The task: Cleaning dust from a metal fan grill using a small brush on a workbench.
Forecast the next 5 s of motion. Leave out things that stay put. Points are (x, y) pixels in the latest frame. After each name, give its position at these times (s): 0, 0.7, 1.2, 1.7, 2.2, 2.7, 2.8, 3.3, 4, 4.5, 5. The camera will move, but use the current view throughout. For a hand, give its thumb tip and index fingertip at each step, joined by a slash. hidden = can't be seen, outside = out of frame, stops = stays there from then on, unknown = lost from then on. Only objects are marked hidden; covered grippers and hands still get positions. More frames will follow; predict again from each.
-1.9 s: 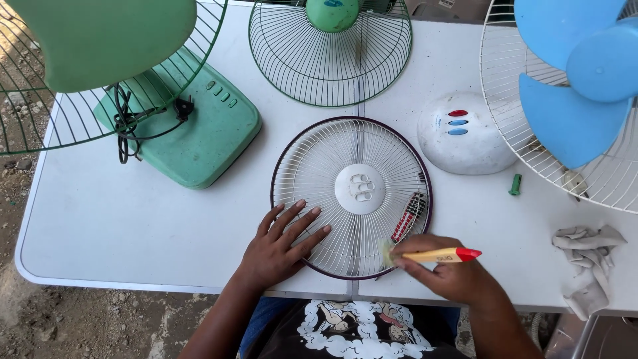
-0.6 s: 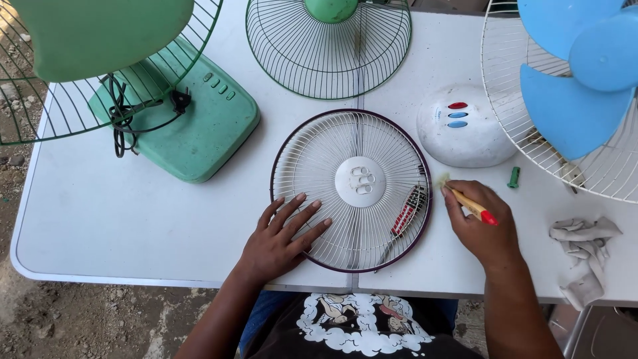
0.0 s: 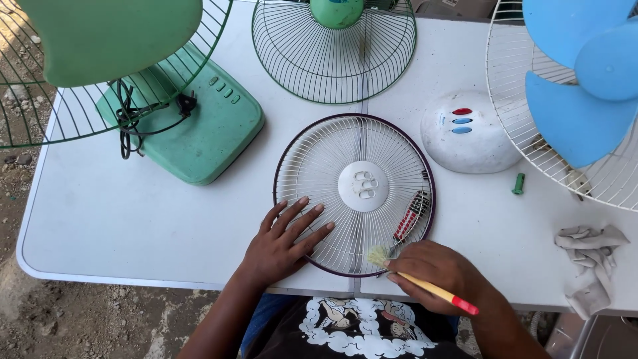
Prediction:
white fan grill with purple rim: (356, 193) (355, 191) (359, 162) (315, 134) (335, 164) (345, 163) (345, 163) (352, 166) (356, 172) stops
wooden brush with red tip: (422, 283) (531, 230) (527, 248) (501, 267) (466, 244) (402, 200) (386, 220) (360, 201) (358, 172) (338, 176) (331, 173)
left hand: (316, 237)/(331, 225) (314, 236)/(309, 214) (277, 167)/(266, 143) (232, 120)/(227, 135) (260, 160)/(260, 142) (272, 179)/(265, 152) (272, 182)/(263, 155) (281, 185)/(274, 156) stops
right hand: (392, 279)/(390, 267) (503, 210)/(509, 205) (508, 227)/(509, 219) (488, 256)/(479, 243) (446, 233)/(442, 219) (390, 196)/(390, 184) (363, 225)/(363, 222) (339, 198)/(337, 183) (334, 179)/(325, 168) (325, 194)/(324, 201) (321, 186)/(331, 198)

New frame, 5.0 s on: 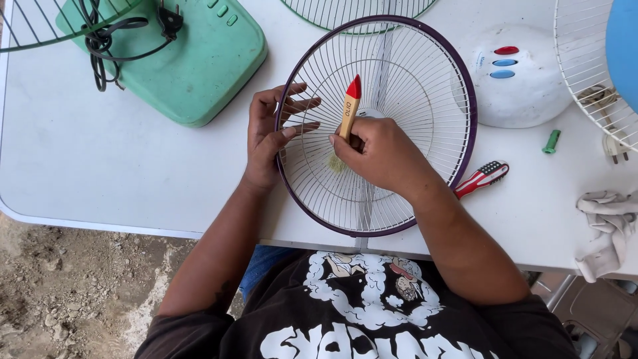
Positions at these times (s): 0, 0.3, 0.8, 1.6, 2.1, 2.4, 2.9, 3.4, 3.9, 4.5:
white fan grill with purple rim: (375, 127) (374, 127) (372, 126) (373, 128) (377, 127) (377, 127) (378, 130) (378, 126) (385, 133) (387, 141)
wooden brush with red tip: (347, 122) (344, 120) (335, 105) (367, 106) (359, 105) (380, 115) (394, 109) (360, 138) (382, 123) (355, 188)
left hand: (292, 131)/(283, 104) (291, 130)/(282, 103) (294, 132)/(287, 101) (285, 120)/(263, 93) (482, 331)/(517, 287) (315, 154)/(297, 126) (298, 152)/(295, 120) (299, 144)/(297, 113) (300, 144)/(302, 114) (294, 137)/(299, 116)
right hand: (336, 136)/(345, 151) (330, 139)/(343, 155) (315, 139)/(342, 164) (347, 115)/(348, 125) (340, 117)/(339, 122) (355, 120)/(352, 122) (373, 103)/(372, 92) (344, 142)/(334, 129) (357, 126)/(348, 107) (346, 199)/(330, 191)

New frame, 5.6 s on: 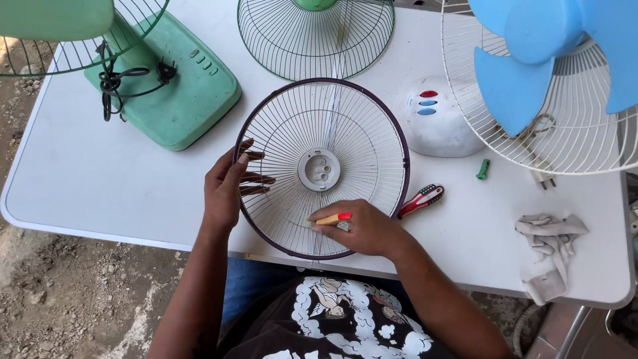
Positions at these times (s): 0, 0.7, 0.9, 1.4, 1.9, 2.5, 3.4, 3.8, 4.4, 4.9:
wooden brush with red tip: (328, 219) (370, 207) (377, 218) (381, 222) (380, 192) (382, 144) (348, 123) (340, 136) (333, 149) (320, 182)
left hand: (242, 155)/(250, 141) (240, 160)/(246, 138) (236, 164)/(243, 140) (234, 159)/(241, 139) (237, 140)/(242, 147) (271, 105)/(293, 79) (290, 107)/(314, 87) (284, 111)/(311, 85) (284, 111)/(312, 83) (286, 110)/(314, 88)
right hand: (318, 230)/(311, 219) (351, 204)/(351, 196) (353, 211)/(355, 202) (362, 213)/(358, 206) (359, 187)/(359, 179) (365, 141)/(361, 126) (334, 123)/(331, 111) (328, 136)/(326, 124) (320, 146)/(318, 137) (300, 195)/(297, 182)

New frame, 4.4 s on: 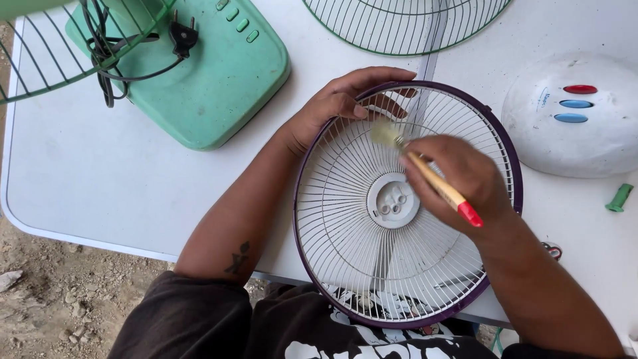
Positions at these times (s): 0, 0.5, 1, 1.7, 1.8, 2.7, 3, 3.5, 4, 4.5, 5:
wooden brush with red tip: (428, 173) (406, 221) (430, 164) (411, 195) (392, 234) (391, 238) (388, 238) (423, 163) (386, 242) (413, 183) (397, 203)
left hand: (362, 112)/(408, 65) (368, 114)/(413, 78) (359, 113)/(408, 68) (358, 113)/(406, 69) (359, 114)/(409, 70) (359, 117)/(408, 71) stops
right hand: (406, 164)/(407, 152) (376, 234)/(372, 216) (414, 156)/(419, 143) (382, 196)/(385, 185) (362, 243)/(364, 236) (363, 251)/(361, 244) (361, 249)/(359, 244) (401, 161)/(406, 145) (359, 254)/(362, 250) (391, 181)/(393, 174) (368, 212)/(368, 204)

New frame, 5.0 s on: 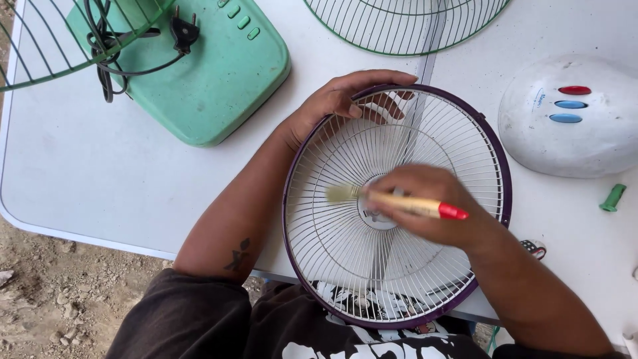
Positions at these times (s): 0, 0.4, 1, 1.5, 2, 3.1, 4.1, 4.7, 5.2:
wooden brush with red tip: (397, 201) (428, 157) (406, 185) (390, 216) (426, 158) (387, 226) (376, 260) (384, 218) (390, 195)
left hand: (359, 112)/(405, 73) (366, 111)/(408, 78) (364, 113)/(407, 78) (359, 113)/(404, 72) (366, 110)/(406, 77) (364, 114)/(407, 79) (366, 116)/(410, 82) (369, 110)/(413, 80) (369, 112)/(417, 82)
right hand: (368, 210)/(368, 202) (403, 143)/(417, 139) (380, 192)/(377, 176) (366, 228)/(366, 221) (402, 145)/(417, 146) (363, 245)/(356, 238) (363, 282)/(353, 270) (355, 229)/(355, 224) (362, 200)/(362, 191)

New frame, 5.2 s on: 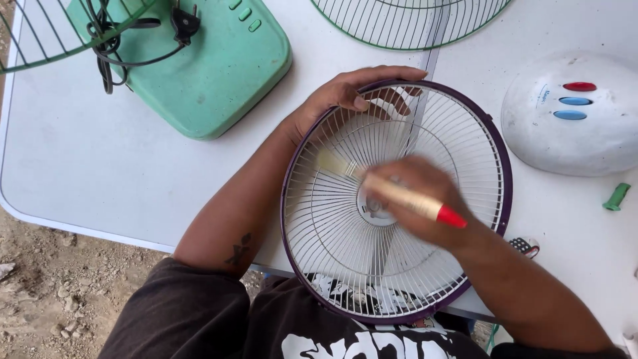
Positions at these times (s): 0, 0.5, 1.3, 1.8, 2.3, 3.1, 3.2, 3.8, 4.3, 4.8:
white fan grill with purple rim: (394, 200) (395, 202) (392, 203) (408, 203) (409, 205) (411, 133) (413, 128) (432, 125) (436, 131) (437, 131)
wooden brush with red tip: (392, 190) (406, 178) (377, 255) (488, 145) (512, 199) (455, 244) (465, 204) (445, 184) (411, 168) (410, 143)
left hand: (372, 106)/(421, 77) (366, 104)/(418, 76) (365, 111)/(414, 70) (370, 108)/(413, 79) (366, 109)/(412, 78) (321, 68)/(348, 16) (321, 67)/(344, 14) (335, 69)/(352, 20) (346, 73)/(366, 27) (345, 77)/(366, 26)
right hand: (364, 196)/(364, 187) (378, 183)/(382, 172) (362, 285)/(361, 272) (458, 140)/(470, 122) (491, 211)/(499, 224) (425, 264)/(435, 266) (458, 205)/(470, 218) (452, 189)/(454, 181) (396, 177)/(373, 162) (405, 163)/(390, 131)

